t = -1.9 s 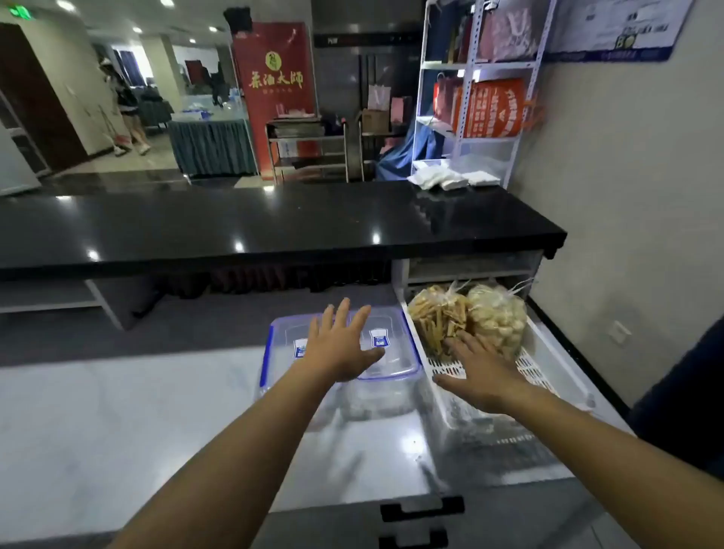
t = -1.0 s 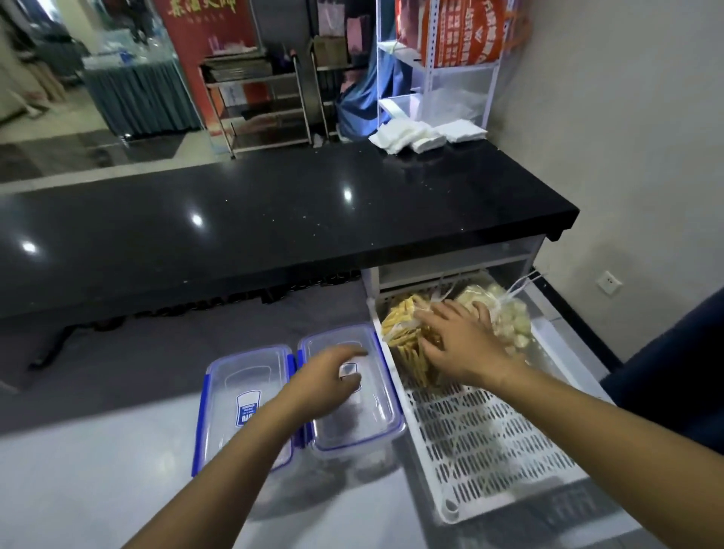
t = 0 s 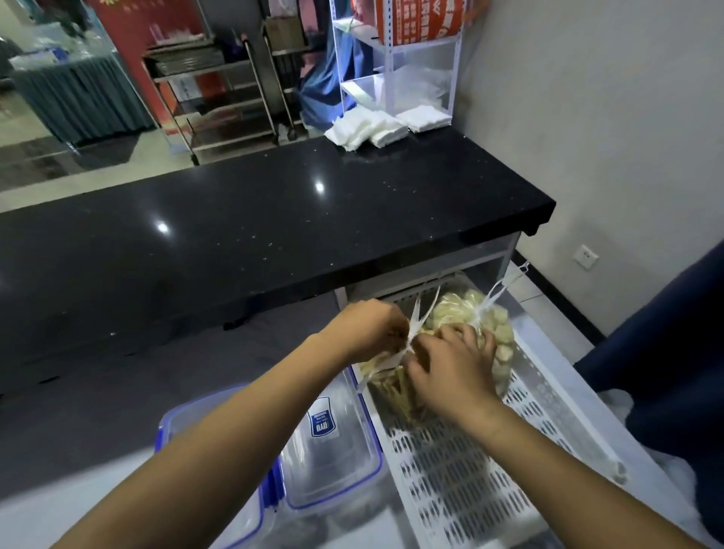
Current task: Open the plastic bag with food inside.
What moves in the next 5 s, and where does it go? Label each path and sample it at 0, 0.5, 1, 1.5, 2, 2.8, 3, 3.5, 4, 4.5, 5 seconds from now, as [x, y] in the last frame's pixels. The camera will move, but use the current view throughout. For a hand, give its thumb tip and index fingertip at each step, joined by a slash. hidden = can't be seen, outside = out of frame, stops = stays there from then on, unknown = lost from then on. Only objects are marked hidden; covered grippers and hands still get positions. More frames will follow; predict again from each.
plastic bag of yellow food sticks: [398, 379] [412, 385] [481, 462] [478, 480] [479, 477] [493, 474] [489, 477] [483, 468] [483, 479] [497, 471] [535, 465]
left hand: [403, 339]/[405, 337] [400, 350]/[399, 349] [433, 440]/[437, 432] [466, 461]/[474, 437] [486, 442]/[481, 434] [489, 464]/[474, 421] [494, 449]/[492, 439] [446, 448]/[445, 442] [421, 440]/[423, 423] [449, 457]/[449, 367] [348, 412]/[408, 365]
right hand: [407, 349]/[410, 343] [426, 361]/[425, 362] [528, 454]/[523, 459] [496, 482]/[491, 448] [500, 442]/[487, 428] [544, 461]/[513, 431] [516, 463]/[511, 458] [604, 416]/[585, 403] [624, 434]/[597, 415] [690, 370]/[622, 389] outside/[658, 336]

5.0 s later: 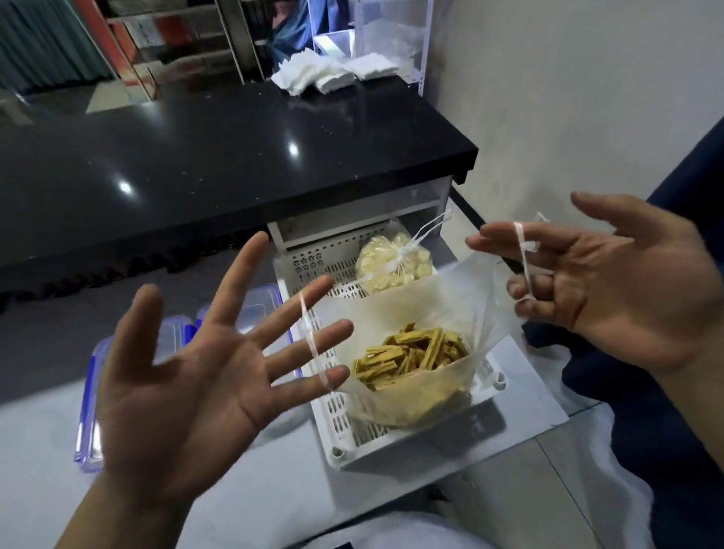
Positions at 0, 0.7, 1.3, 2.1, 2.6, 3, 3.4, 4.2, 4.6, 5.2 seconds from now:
plastic bag of pale food chunks: [394, 264] [394, 264] [394, 264] [395, 289] [390, 289] [385, 293] [384, 296] [381, 295] [379, 291] [365, 265]
left hand: [211, 290]/[291, 269] [276, 346]/[322, 296] [355, 293]/[352, 271] [397, 259]/[408, 251] [392, 250]/[394, 246] [354, 265]/[354, 258] [365, 268]/[360, 249] [334, 266]/[335, 264] [337, 222]/[330, 211] [287, 129]/[304, 129]
right hand: [580, 196]/[486, 233] [578, 224]/[492, 269] [513, 248]/[484, 242] [406, 265]/[406, 257] [399, 261]/[397, 258] [410, 260]/[407, 255] [394, 271]/[387, 256] [425, 261]/[422, 253] [408, 201]/[406, 201] [429, 144]/[412, 133]

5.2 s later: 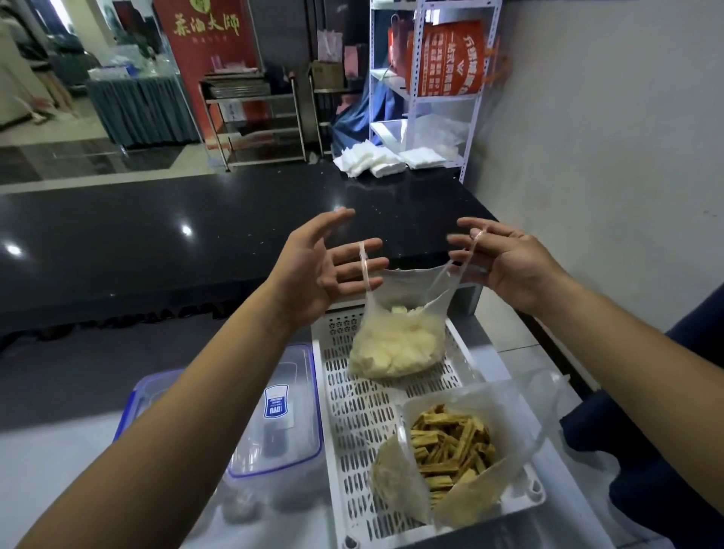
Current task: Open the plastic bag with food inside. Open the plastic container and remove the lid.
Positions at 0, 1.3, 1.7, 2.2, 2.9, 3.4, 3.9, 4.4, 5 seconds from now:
plastic bag of pale food chunks: [398, 337] [395, 359] stops
clear container with blue latches: [147, 410] [147, 410] [147, 410] [147, 410] outside outside outside outside outside
clear lid with blue rim: [149, 396] [149, 396] [149, 396] [149, 396] outside outside outside outside outside
left hand: [349, 217]/[361, 215] [362, 253]/[361, 233] [233, 461]/[186, 407] [166, 537]/[136, 463] outside outside outside outside outside
right hand: [471, 236]/[456, 224] [435, 221]/[428, 214] [276, 379]/[252, 334] [205, 476]/[190, 420] outside/[122, 546] outside outside outside outside

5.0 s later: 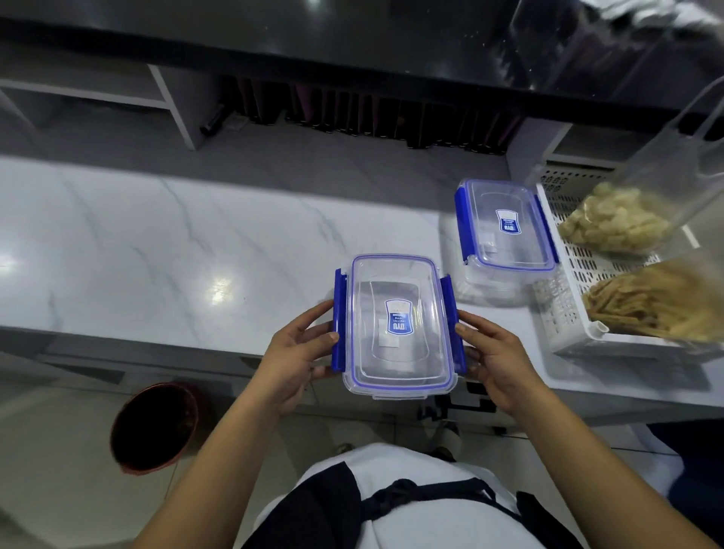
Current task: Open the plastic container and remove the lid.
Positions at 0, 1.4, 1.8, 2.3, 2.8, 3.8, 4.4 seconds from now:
clear container with blue latches: [397, 334] [394, 225] [372, 207] stops
clear lid with blue rim: [398, 323] [389, 220] [385, 214] [299, 199] [216, 216] [195, 223] [195, 223]
left hand: [338, 332]/[336, 300] [378, 271]/[365, 219] [379, 264]/[361, 211] [308, 257]/[278, 200] [201, 266]/[191, 218] [215, 261]/[226, 212] [408, 305]/[431, 255]
right hand: [456, 328]/[450, 312] [399, 264]/[411, 216] [399, 255]/[409, 218] [330, 245]/[324, 196] [221, 264]/[232, 215] [263, 317]/[286, 286] [487, 246]/[509, 216]

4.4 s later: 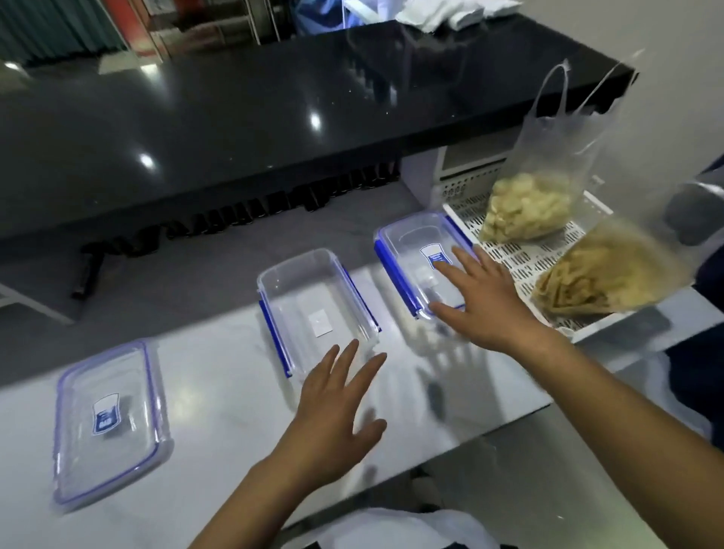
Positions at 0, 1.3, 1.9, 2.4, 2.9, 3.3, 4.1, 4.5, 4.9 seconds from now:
clear container with blue latches: [431, 277] [432, 374] [411, 432] [411, 450] [411, 440] [414, 432] [422, 389] [428, 322] [415, 293]
clear lid with blue rim: [434, 259] [440, 365] [415, 426] [410, 451] [411, 446] [415, 438] [431, 382] [442, 306] [439, 275]
left hand: [383, 410]/[382, 347] [389, 400]/[361, 362] [376, 461]/[361, 421] [354, 486]/[354, 455] [352, 475]/[354, 449] [340, 465]/[348, 443] [442, 473]/[403, 380] [454, 376]/[419, 303] [454, 340]/[418, 277]
right hand: [430, 301]/[435, 259] [450, 382]/[447, 319] [474, 441]/[460, 400] [469, 485]/[460, 447] [466, 484]/[458, 448] [481, 472]/[469, 439] [461, 457]/[447, 387] [463, 365]/[443, 303] [460, 334]/[445, 266]

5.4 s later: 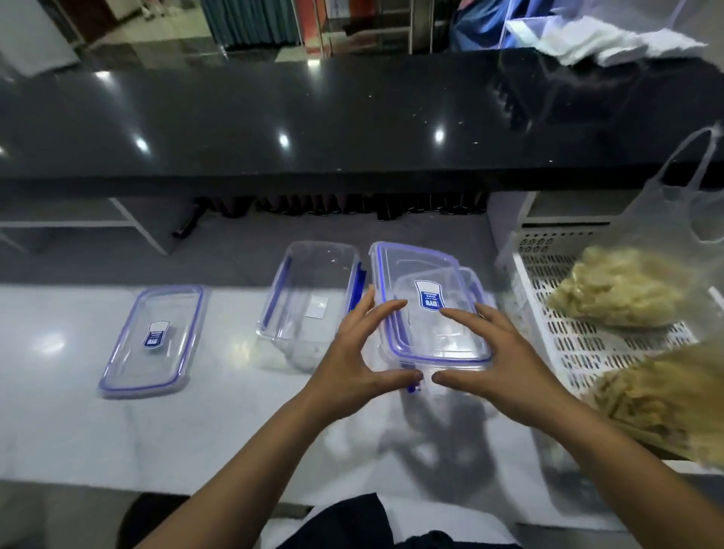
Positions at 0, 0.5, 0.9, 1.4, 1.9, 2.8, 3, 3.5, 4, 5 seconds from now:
clear container with blue latches: [313, 301] [313, 301] [313, 301] [313, 301] [313, 301] [313, 301] [313, 291] [270, 323] [259, 316] [237, 354]
clear container with blue latches: [441, 328] [441, 328] [441, 328] [441, 328] [441, 328] [441, 328] [453, 334] [443, 318] [432, 324] [419, 358]
clear lid with blue rim: [430, 300] [170, 312] [107, 334] [119, 332] [46, 335] [80, 331] stops
left hand: [423, 371]/[405, 295] [192, 395]/[156, 326] [105, 399]/[105, 336] [96, 396]/[127, 339] [48, 409]/[42, 340] [315, 335]/[316, 278] [348, 319]/[342, 275] [310, 352]/[299, 308] [293, 343]/[288, 301] outside/[415, 453]
right hand: [433, 377]/[439, 305] [210, 384]/[192, 322] [138, 395]/[144, 339] [146, 397]/[163, 347] [52, 401]/[82, 347] [373, 387]/[402, 342] [404, 363]/[430, 310] [391, 326]/[421, 290] [386, 338]/[422, 299] outside/[556, 521]

